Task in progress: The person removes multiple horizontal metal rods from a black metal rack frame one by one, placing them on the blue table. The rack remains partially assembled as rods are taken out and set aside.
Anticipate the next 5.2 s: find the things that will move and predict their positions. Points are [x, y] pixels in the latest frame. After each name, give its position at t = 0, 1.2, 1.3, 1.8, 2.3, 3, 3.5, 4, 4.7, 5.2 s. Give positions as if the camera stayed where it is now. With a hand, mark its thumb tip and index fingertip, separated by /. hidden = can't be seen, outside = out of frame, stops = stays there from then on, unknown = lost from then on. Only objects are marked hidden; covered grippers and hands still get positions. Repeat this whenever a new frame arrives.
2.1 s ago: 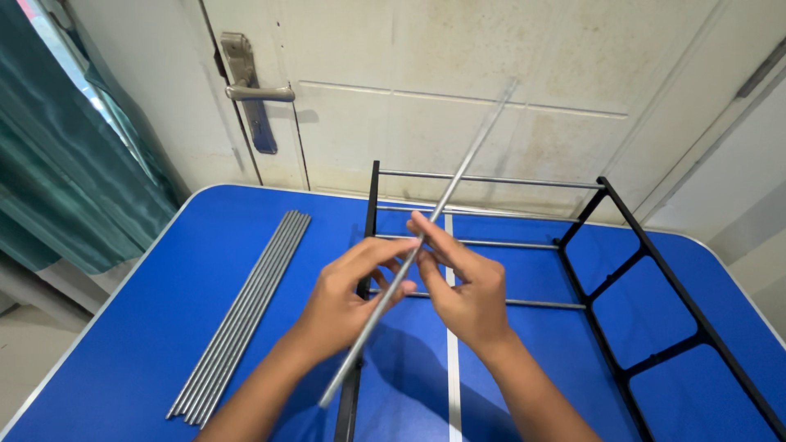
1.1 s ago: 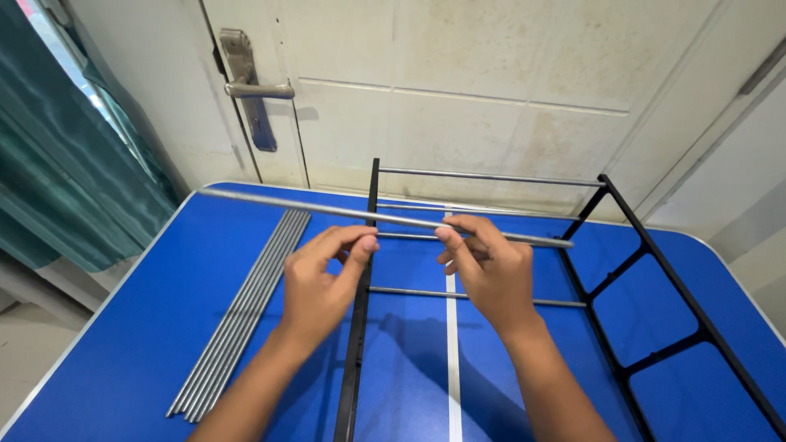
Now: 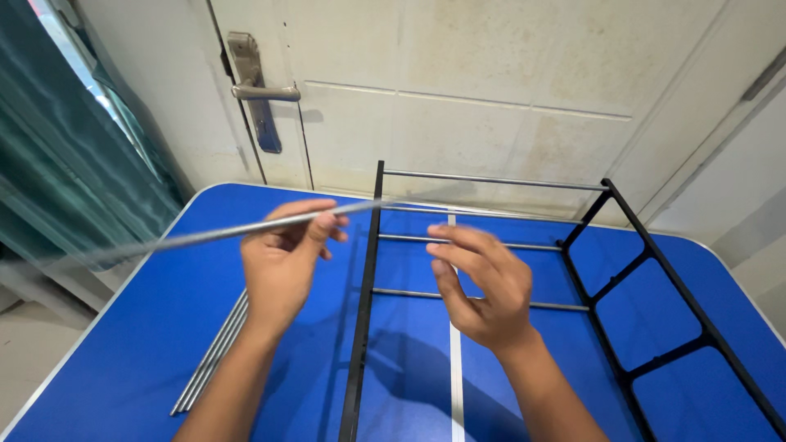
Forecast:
silver metal rod: [215, 235] [386, 297] [371, 290] [265, 275] [226, 296] hidden hidden hidden hidden hidden
silver metal rod: [479, 300] [479, 300] [479, 300] [479, 300] [479, 300] [479, 300] [479, 300] [479, 300] [468, 291] [470, 285]
left hand: [330, 215]/[333, 204] [396, 305]/[369, 334] [378, 302]/[364, 325] [281, 263]/[272, 253] [240, 280]/[235, 276] [278, 303]/[245, 275] [278, 311]/[245, 290] [308, 293]/[294, 274] [369, 285]/[370, 276] [372, 284]/[373, 276]
right hand: [433, 252]/[431, 240] [410, 288]/[410, 260] [417, 282]/[418, 249] [474, 244]/[480, 220] [493, 238]/[498, 218] [502, 238]/[505, 218] [445, 265]/[441, 248] [416, 285]/[415, 272] [396, 297]/[396, 291] [383, 296]/[392, 291]

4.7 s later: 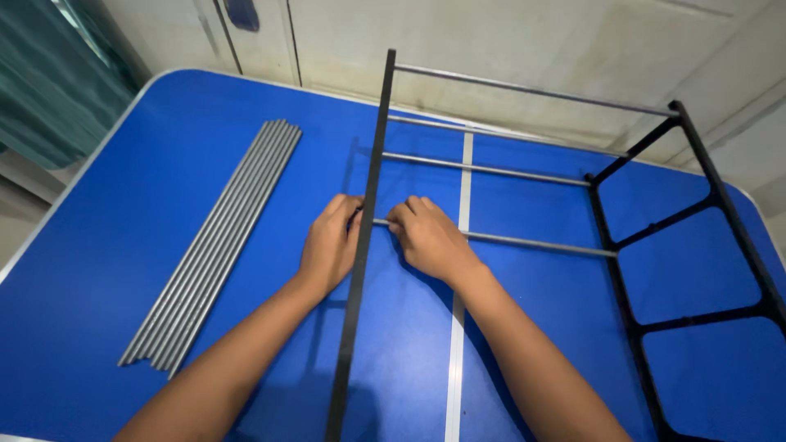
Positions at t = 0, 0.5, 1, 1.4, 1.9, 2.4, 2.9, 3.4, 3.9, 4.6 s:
silver metal rod: [494, 238] [498, 231] [510, 231] [507, 232] [509, 233] [515, 236] [515, 231] [576, 227] outside [674, 189]
left hand: [362, 212]/[363, 201] [366, 211]/[367, 201] [367, 215]/[373, 204] [367, 214]/[371, 202] [366, 211]/[367, 200] [367, 213]/[367, 203] [368, 211]/[366, 204] [347, 211]/[342, 201] [350, 139]/[350, 129] [478, 283]/[478, 269]
right hand: [393, 227]/[392, 221] [377, 226]/[388, 221] [375, 226]/[392, 224] [374, 224]/[389, 224] [373, 221]/[391, 222] [375, 223]/[394, 225] [376, 220]/[395, 218] [434, 181]/[424, 172] outside outside

